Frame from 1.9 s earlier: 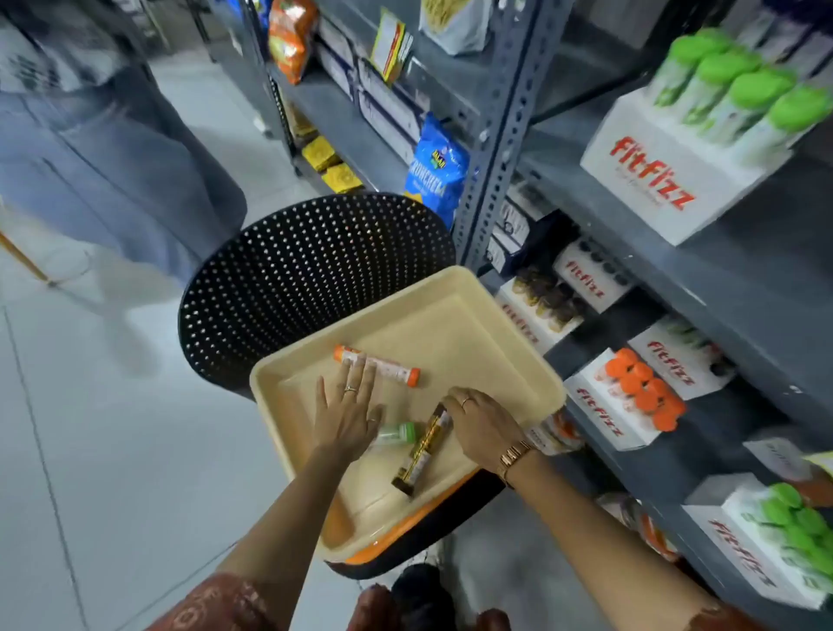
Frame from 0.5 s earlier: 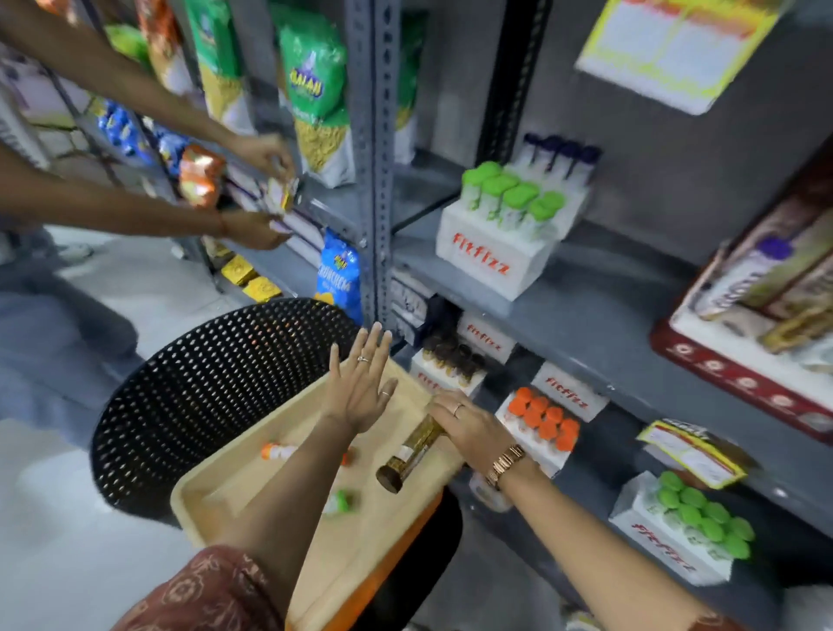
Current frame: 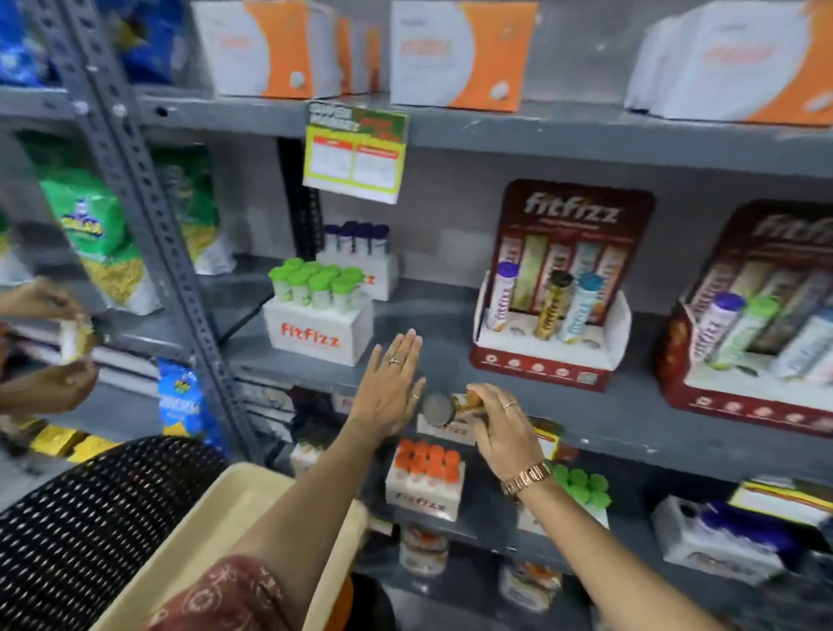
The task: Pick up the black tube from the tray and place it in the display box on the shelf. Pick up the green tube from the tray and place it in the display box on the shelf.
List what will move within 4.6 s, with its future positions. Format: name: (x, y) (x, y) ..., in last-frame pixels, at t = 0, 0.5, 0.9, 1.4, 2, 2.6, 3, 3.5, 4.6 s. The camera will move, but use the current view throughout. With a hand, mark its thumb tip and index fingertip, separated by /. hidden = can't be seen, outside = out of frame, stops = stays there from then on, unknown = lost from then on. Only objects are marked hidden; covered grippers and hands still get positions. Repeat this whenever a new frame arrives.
black-capped gold tube: (454, 406) (633, 368) (674, 364) (705, 302) (718, 301) (798, 327) (801, 337) (778, 332) (782, 334)
left hand: (427, 381)/(419, 351) (586, 405)/(579, 369) (633, 425)/(617, 392) (630, 423)/(618, 391) (632, 423)/(619, 391) (632, 423)/(619, 391) (631, 423)/(619, 390) (630, 424)/(619, 391) (360, 459)/(352, 460)
right hand: (478, 414)/(476, 386) (631, 388)/(639, 376) (675, 382)/(697, 360) (705, 336)/(721, 319) (709, 330)/(729, 319) (767, 347)/(779, 351) (775, 358)/(788, 361) (763, 356)/(776, 358) (456, 372)/(466, 404)

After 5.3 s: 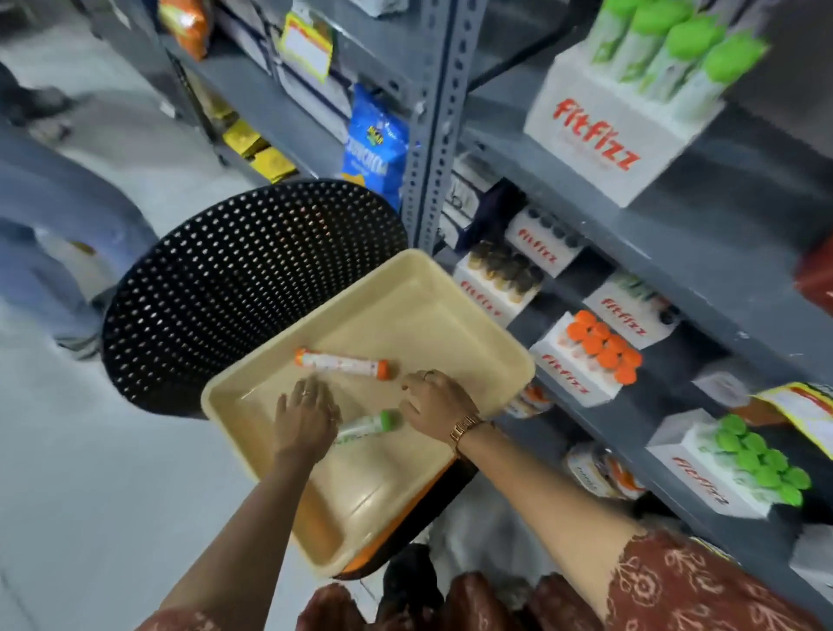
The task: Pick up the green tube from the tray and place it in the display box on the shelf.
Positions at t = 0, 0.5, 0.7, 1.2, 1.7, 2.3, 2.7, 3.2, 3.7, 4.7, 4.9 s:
green-capped white tube: (364, 427) (347, 434) (348, 439) (407, 396) (738, 370) outside outside outside outside outside outside
left hand: (330, 403)/(316, 382) (329, 410)/(308, 374) (329, 408)/(307, 372) (362, 355)/(332, 306) (655, 295)/(632, 222) (811, 328)/(818, 267) (799, 335)/(792, 287) (801, 337)/(793, 286) (806, 337)/(798, 288) stops
right hand: (404, 393)/(403, 383) (368, 439)/(375, 416) (371, 444)/(376, 416) (417, 390)/(420, 360) (745, 354)/(737, 314) outside outside outside outside outside outside

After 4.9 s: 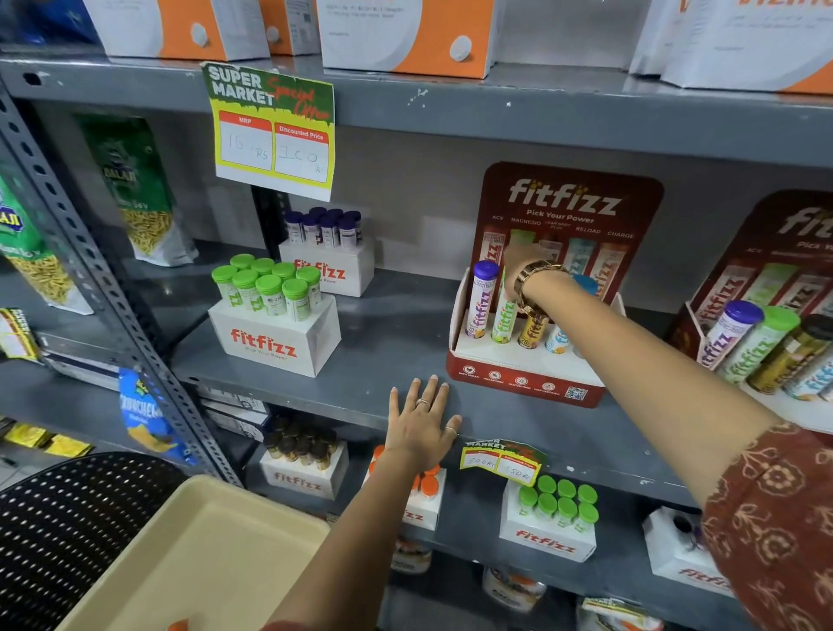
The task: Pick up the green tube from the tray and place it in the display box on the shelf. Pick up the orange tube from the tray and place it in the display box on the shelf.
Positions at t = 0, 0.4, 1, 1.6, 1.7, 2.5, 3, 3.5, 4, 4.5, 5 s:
orange-capped white tube: (177, 626) (177, 626) (177, 626) outside outside (130, 601) (282, 443) (531, 357) (564, 326) (570, 319) (578, 317)
left hand: (457, 410)/(444, 377) (402, 419)/(390, 389) outside outside outside outside (276, 501)/(249, 466) (460, 401)/(437, 357) (478, 402)/(445, 369) stops
right hand: (514, 282)/(513, 274) (482, 267)/(463, 250) (234, 475)/(220, 468) outside/(159, 627) outside (126, 588)/(152, 573) (268, 404)/(302, 409) (510, 302)/(539, 318) (569, 295)/(570, 295) (572, 295)/(562, 270) (592, 282)/(577, 273)

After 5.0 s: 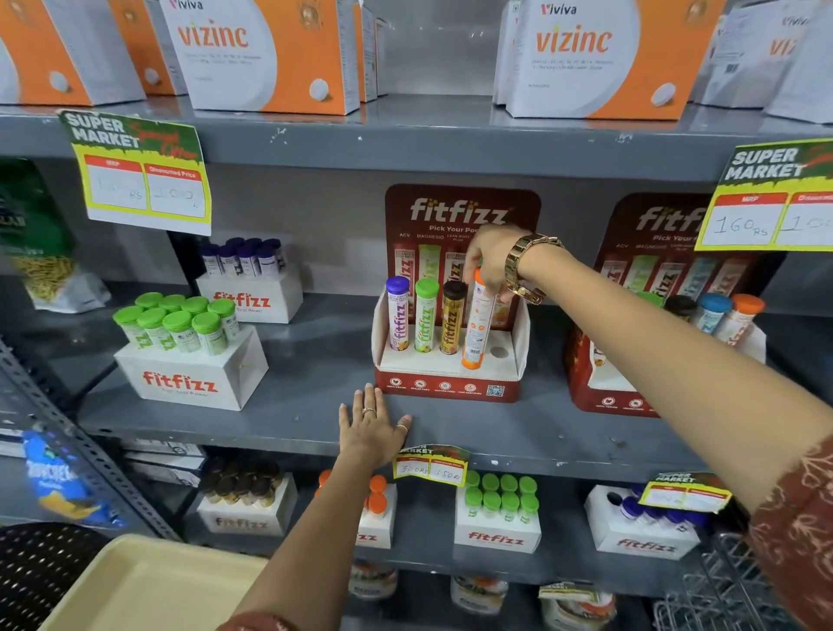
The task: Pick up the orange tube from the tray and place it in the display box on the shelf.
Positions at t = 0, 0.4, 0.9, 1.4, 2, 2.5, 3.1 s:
orange-capped white tube: (479, 320) (488, 319) (502, 314) (505, 317) stops
left hand: (408, 412)/(377, 384) (409, 413)/(378, 384) (408, 412)/(377, 384) (408, 412)/(377, 384) (408, 413)/(377, 384) (408, 412)/(379, 385) (490, 435)/(472, 424)
right hand: (484, 287)/(473, 280) (485, 292)/(484, 271) (508, 281)/(501, 265) (515, 281)/(506, 265) (515, 292)/(503, 274) (514, 291)/(495, 259) (668, 316)/(671, 293)

